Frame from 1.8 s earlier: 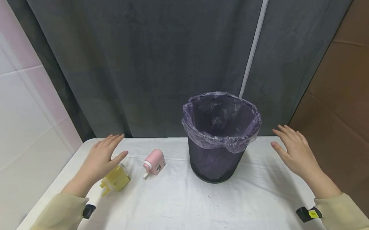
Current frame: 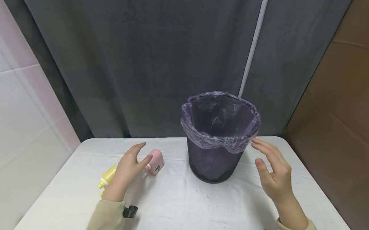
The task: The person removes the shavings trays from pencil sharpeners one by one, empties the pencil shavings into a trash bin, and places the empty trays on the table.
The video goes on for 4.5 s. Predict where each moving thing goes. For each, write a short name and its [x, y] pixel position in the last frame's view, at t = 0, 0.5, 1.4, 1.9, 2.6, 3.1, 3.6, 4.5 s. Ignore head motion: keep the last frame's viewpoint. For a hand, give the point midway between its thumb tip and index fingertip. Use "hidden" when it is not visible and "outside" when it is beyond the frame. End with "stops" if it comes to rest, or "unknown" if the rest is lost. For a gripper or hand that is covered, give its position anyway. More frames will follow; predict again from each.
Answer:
pink pencil sharpener: [156, 162] [156, 162] [155, 160] [156, 163] [162, 165] [167, 166] [172, 170] [180, 179]
left hand: [140, 149] [145, 151] [146, 157] [147, 160] [153, 161] [157, 163] [162, 167] [171, 176]
right hand: [247, 151] [238, 151] [228, 159] [225, 161] [218, 164] [214, 167] [206, 172] [193, 180]

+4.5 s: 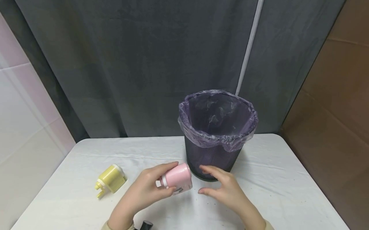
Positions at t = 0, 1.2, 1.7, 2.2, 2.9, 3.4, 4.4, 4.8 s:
pink pencil sharpener: [178, 179] [187, 187] [189, 184] [189, 185] [189, 188] stops
left hand: [169, 176] [177, 184] [179, 180] [181, 181] [181, 186] [180, 185] [180, 188] [180, 188]
right hand: [191, 179] [187, 188] [190, 188] [192, 189] [193, 192] stops

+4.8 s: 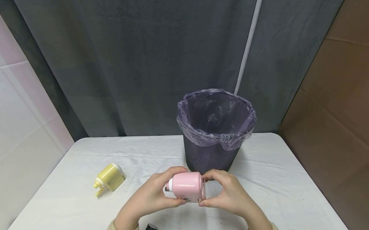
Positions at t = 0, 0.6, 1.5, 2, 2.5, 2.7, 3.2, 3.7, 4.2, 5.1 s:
pink pencil sharpener: [186, 187] [186, 186] [181, 184] [174, 179] [173, 180] [173, 183] [173, 189] [173, 194] [173, 197] [171, 198]
clear pink shavings tray: [204, 190] [203, 189] [203, 188] [206, 182] [211, 178] [213, 178] [214, 177] [216, 177] stops
left hand: [178, 187] [178, 187] [173, 185] [166, 179] [166, 181] [166, 184] [166, 190] [166, 194] [165, 197] [164, 198]
right hand: [192, 192] [192, 192] [196, 190] [204, 184] [208, 181] [211, 181] [212, 181] [214, 180] [215, 181] [216, 182]

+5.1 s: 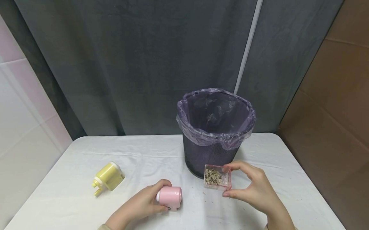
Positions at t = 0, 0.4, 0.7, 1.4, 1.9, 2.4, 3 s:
clear pink shavings tray: [218, 177] [221, 172] [227, 169] [236, 154] [238, 138] [235, 127] [237, 118]
left hand: [163, 197] [162, 196] [163, 188] [167, 144] [170, 127] [176, 122] [180, 124]
right hand: [216, 181] [219, 176] [224, 173] [234, 157] [236, 144] [233, 132] [234, 124]

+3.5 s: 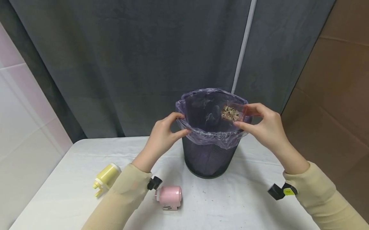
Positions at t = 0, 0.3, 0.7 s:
clear pink shavings tray: [234, 112] [234, 108] [233, 104]
right hand: [231, 117] [230, 113] [229, 107]

